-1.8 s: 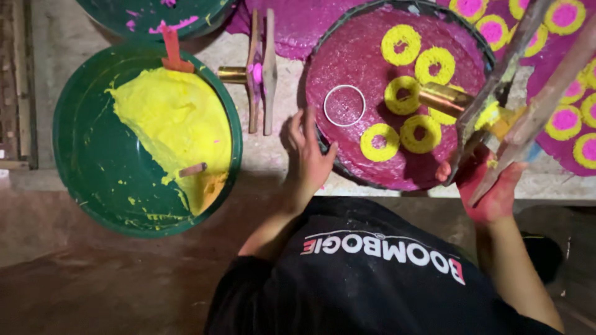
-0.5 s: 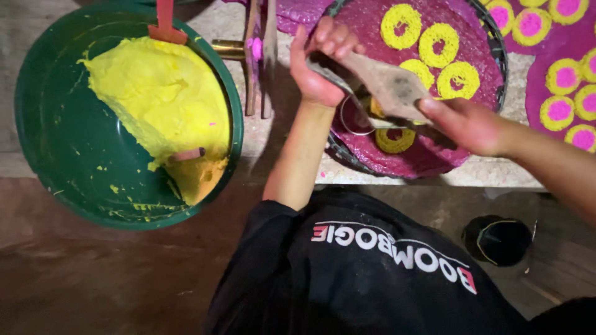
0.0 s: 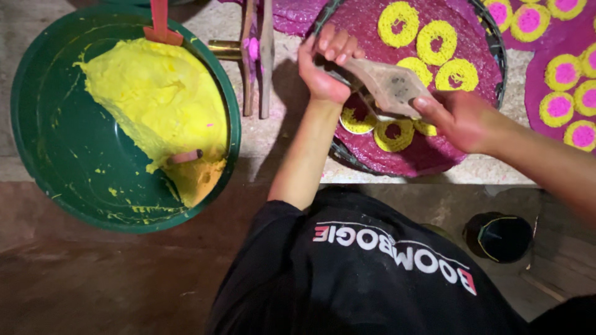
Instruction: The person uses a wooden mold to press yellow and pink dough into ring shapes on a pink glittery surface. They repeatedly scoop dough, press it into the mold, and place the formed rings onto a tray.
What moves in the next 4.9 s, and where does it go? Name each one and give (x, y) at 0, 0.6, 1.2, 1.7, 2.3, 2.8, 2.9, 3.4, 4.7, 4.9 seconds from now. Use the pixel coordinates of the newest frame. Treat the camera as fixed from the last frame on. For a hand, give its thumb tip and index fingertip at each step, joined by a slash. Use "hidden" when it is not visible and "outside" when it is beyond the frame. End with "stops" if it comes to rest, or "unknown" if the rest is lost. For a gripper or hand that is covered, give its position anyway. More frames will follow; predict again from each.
wooden press base with brass nozzle: (372, 100) (375, 111) (491, 106) (525, 126) (301, 213) (245, 300) (201, 286) (59, 246) (31, 244) (69, 225)
wooden press plunger: (393, 88) (393, 98) (529, 107) (564, 128) (346, 231) outside (298, 318) outside outside (3, 168)
white guide ring: (359, 114) (359, 114) (364, 107) (369, 62) (359, 99) stops
wooden-handled dough spatula: (183, 157) (183, 157) (183, 157) (183, 157) (183, 157) (183, 157) (183, 157) (183, 157) (218, 157) (226, 159)
left hand: (311, 34)/(322, 49) (314, 47)/(324, 59) (364, 130)/(365, 66) (369, 85)/(367, 20) (343, 235)/(352, 204) (237, 268)/(244, 246) (199, 270)/(218, 242) (108, 234)/(52, 216) (50, 216)/outside (92, 205)/(34, 202)
right hand: (414, 101)/(425, 107) (422, 108)/(430, 128) (546, 145)/(486, 141) (558, 173)/(498, 161) (381, 233)/(393, 176) (327, 318)/(322, 284) (319, 297)/(308, 270) (175, 179)/(168, 134) (243, 152)/(217, 157) (238, 163)/(225, 151)

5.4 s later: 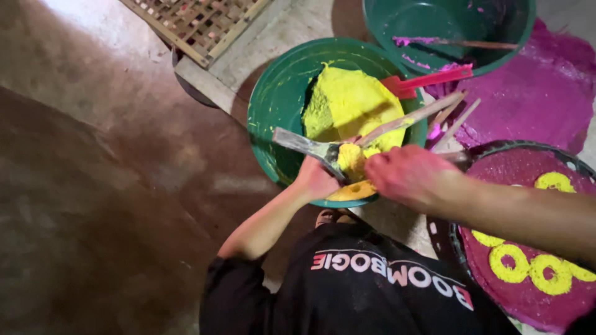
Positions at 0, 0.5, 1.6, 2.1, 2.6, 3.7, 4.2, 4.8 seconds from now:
wooden press base with brass nozzle: (333, 156) (332, 149) (294, 96) (280, 86) (267, 105) (431, 197) (516, 222) (562, 233)
wooden press plunger: (396, 126) (394, 110) (310, 41) (305, 38) (304, 40) (556, 245) (590, 247) outside
wooden-handled dough spatula: (382, 163) (375, 159) (357, 161) (379, 137) (397, 74) (331, 148) stops
left hand: (354, 165)/(354, 138) (347, 161)/(349, 122) (315, 99)/(306, 69) (298, 100)/(292, 77) (288, 127)/(292, 101) (447, 222)/(457, 207) (514, 255)/(537, 234) (578, 144)/outside
right hand: (391, 173)/(375, 158) (390, 170)/(379, 156) (365, 162)/(357, 142) (382, 135)/(375, 118) (395, 84)/(385, 68) (531, 250)/(547, 212) (594, 273)/outside outside/(584, 306)

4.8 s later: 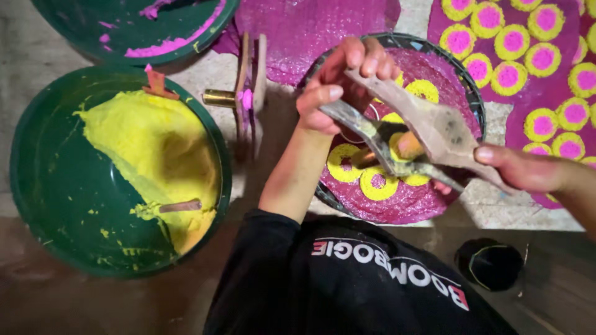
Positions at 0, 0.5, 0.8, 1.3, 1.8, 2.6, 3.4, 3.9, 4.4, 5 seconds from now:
wooden press base with brass nozzle: (391, 149) (372, 115) (349, 114) (355, 88) (388, 117) (491, 154) (485, 159) (481, 157) (482, 156) (466, 132)
wooden press plunger: (440, 132) (402, 97) (373, 98) (388, 82) (424, 113) (530, 174) (520, 178) (516, 173) (517, 173) (502, 146)
white guide ring: (359, 123) (359, 123) (359, 123) (359, 123) (359, 123) (367, 114) (368, 117) (370, 120) (375, 121) (128, 193)
left hand: (334, 95)/(354, 65) (300, 41)/(320, 35) (279, 39)/(295, 38) (305, 17)/(318, 22) (352, 49)/(379, 43) (365, 135)/(363, 85) (366, 132)/(376, 113) (367, 121)/(377, 102) (371, 136)/(362, 87) (154, 179)/(66, 167)
right hand: (476, 151)/(446, 166) (437, 115)/(429, 148) (405, 116)/(398, 139) (416, 103)/(413, 116) (453, 128)/(440, 158) (531, 213)/(482, 183) (520, 217)/(471, 186) (516, 213)/(465, 182) (516, 212)/(465, 180) (503, 183)/(459, 163)

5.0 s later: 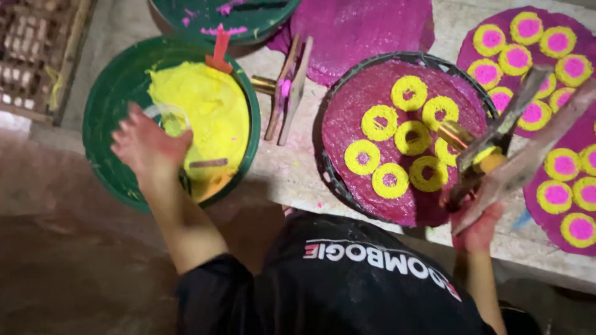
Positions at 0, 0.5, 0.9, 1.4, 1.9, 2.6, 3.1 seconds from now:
wooden press base with brass nozzle: (482, 154) (481, 168) (507, 200) (478, 160) (470, 166) (370, 151) (360, 150)
wooden press plunger: (517, 172) (513, 190) (535, 222) (515, 177) (505, 188) (392, 135) (374, 139)
white guide ring: (168, 126) (374, 90) (345, 147) stops
left hand: (189, 129)/(129, 99) (375, 112)/(365, 52) (349, 85)/(351, 73) (332, 158)/(319, 126) (344, 170)/(336, 125) (305, 82)/(328, 91) (304, 100)/(315, 107)
right hand: (512, 208)/(472, 185) (505, 231)/(468, 207) (522, 259)/(478, 231) (505, 220)/(462, 195) (498, 227)/(464, 192) (420, 152)/(422, 181) (394, 151)/(413, 171)

